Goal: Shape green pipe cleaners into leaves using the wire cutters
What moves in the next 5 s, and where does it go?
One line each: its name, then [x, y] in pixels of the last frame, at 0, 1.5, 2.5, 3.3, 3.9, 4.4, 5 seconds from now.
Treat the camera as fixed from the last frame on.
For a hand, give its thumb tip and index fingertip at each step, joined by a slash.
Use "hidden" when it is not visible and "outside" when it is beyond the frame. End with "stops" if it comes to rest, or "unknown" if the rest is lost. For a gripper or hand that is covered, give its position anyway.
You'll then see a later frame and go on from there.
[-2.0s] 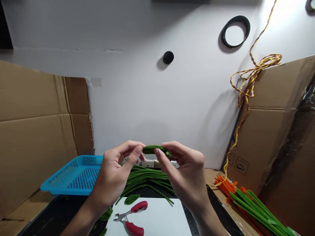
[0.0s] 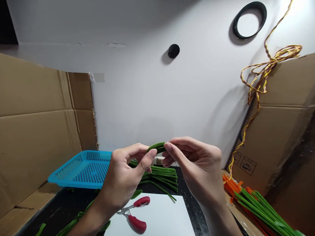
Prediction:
green pipe cleaner leaf: [157, 147] [157, 151] [156, 151] [161, 149] [163, 156] [150, 143] [154, 152]
left hand: [156, 151]/[156, 162] [149, 144]/[149, 164] [147, 146]/[147, 165] [151, 148]/[153, 137] [165, 163]/[163, 151] [149, 148]/[151, 143] [157, 158]/[153, 174]
right hand: [163, 145]/[164, 150] [166, 138]/[168, 154] [163, 143]/[169, 167] [169, 143]/[168, 157] [166, 139]/[164, 149] [157, 150]/[160, 142] [158, 154]/[157, 156]

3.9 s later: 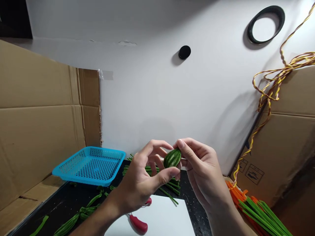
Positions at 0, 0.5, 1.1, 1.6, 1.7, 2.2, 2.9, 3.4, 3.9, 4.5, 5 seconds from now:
green pipe cleaner leaf: [173, 158] [160, 143] [163, 153] [163, 149] [163, 149] [163, 150] [172, 146] [172, 156] [169, 161] [165, 150] [170, 145]
left hand: [175, 165]/[172, 153] [158, 148]/[160, 143] [166, 160]/[161, 175] [166, 151]/[167, 169] [165, 150]/[164, 172] [153, 151]/[155, 163] [165, 148]/[167, 140] [172, 163]/[174, 166] [178, 171]/[178, 184] [168, 156]/[163, 162] [165, 154]/[159, 151]
right hand: [177, 141]/[174, 150] [167, 151]/[171, 143] [167, 156]/[167, 158] [166, 155]/[166, 153] [166, 154]/[165, 152] [166, 152]/[165, 149] [181, 148]/[180, 141] [181, 149]/[173, 148] [177, 153]/[171, 153] [174, 152]/[172, 153] [175, 148]/[170, 147]

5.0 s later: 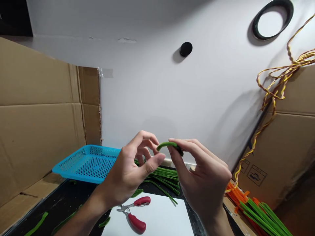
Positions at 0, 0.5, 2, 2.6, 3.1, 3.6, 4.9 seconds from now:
green pipe cleaner leaf: [169, 145] [157, 137] [126, 197] stops
left hand: [163, 154]/[157, 151] [147, 143]/[149, 143] [129, 165]/[131, 164] [119, 163]/[118, 160] [130, 176]/[131, 178] [149, 178]/[145, 179] [141, 135]/[147, 140]
right hand: [174, 148]/[168, 146] [172, 150]/[171, 145] [138, 176]/[129, 180] [157, 179]/[152, 174] [162, 190]/[159, 186] unknown

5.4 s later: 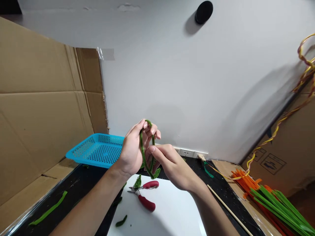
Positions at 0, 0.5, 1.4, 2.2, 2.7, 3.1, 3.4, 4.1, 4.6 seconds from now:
long green pipe cleaner: [147, 121] [142, 116] [133, 115] [127, 127] [116, 126] [115, 125] [132, 119] [137, 122] [131, 130]
left hand: [145, 120]/[146, 130] [141, 116]/[144, 126] [131, 109]/[138, 114] [131, 114]/[130, 121] [114, 112]/[119, 123] [109, 109]/[118, 120] [131, 109]/[136, 112] [139, 114]/[141, 134] [129, 111]/[134, 134]
right hand: [151, 145]/[155, 167] [141, 150]/[144, 144] [138, 160]/[138, 159] [126, 181]/[135, 183] [135, 169]/[142, 182] [136, 158]/[146, 175] [148, 146]/[144, 156] [146, 151]/[145, 158] [143, 154]/[144, 144]

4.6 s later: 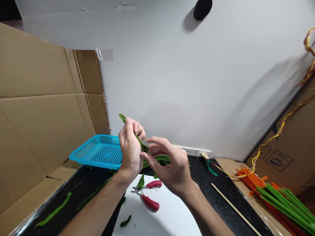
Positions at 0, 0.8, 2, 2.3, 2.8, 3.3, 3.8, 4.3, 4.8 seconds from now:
long green pipe cleaner: [132, 130] [128, 130] [133, 121] [132, 130] [128, 131] [161, 121] [153, 123] [141, 112] [140, 118]
left hand: [129, 112]/[135, 134] [128, 114]/[129, 136] [142, 130]/[142, 146] [154, 131]/[148, 144] [164, 136]/[163, 125] [180, 149]/[179, 138] [188, 156]/[184, 150] [169, 132]/[167, 133] [161, 121]/[159, 124]
right hand: [145, 154]/[145, 144] [145, 154]/[140, 151] [156, 143]/[154, 140] [163, 140]/[163, 132] [173, 133]/[173, 132] [203, 120]/[208, 121] [197, 121]/[201, 122] [174, 134]/[174, 133] [165, 141]/[166, 135]

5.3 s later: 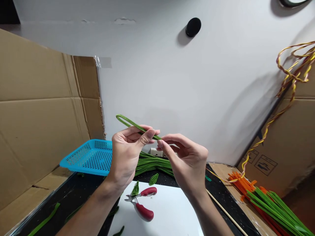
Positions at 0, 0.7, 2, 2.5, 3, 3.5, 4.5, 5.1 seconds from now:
long green pipe cleaner: [136, 127] [148, 114] [164, 191] [167, 219] [161, 219] [157, 219] [158, 209] [157, 206]
left hand: [158, 130]/[153, 130] [157, 129]/[138, 120] [157, 207]/[159, 215] [155, 221]/[150, 230] [157, 227]/[153, 232] [151, 223]/[147, 230] [141, 215]/[145, 220] [147, 210]/[143, 220]
right hand: [160, 143]/[160, 143] [174, 138]/[175, 138] [172, 215]/[170, 208] [169, 233]/[167, 205] [161, 229]/[160, 224] [159, 227]/[163, 229] [165, 213]/[166, 217] [166, 210]/[165, 208]

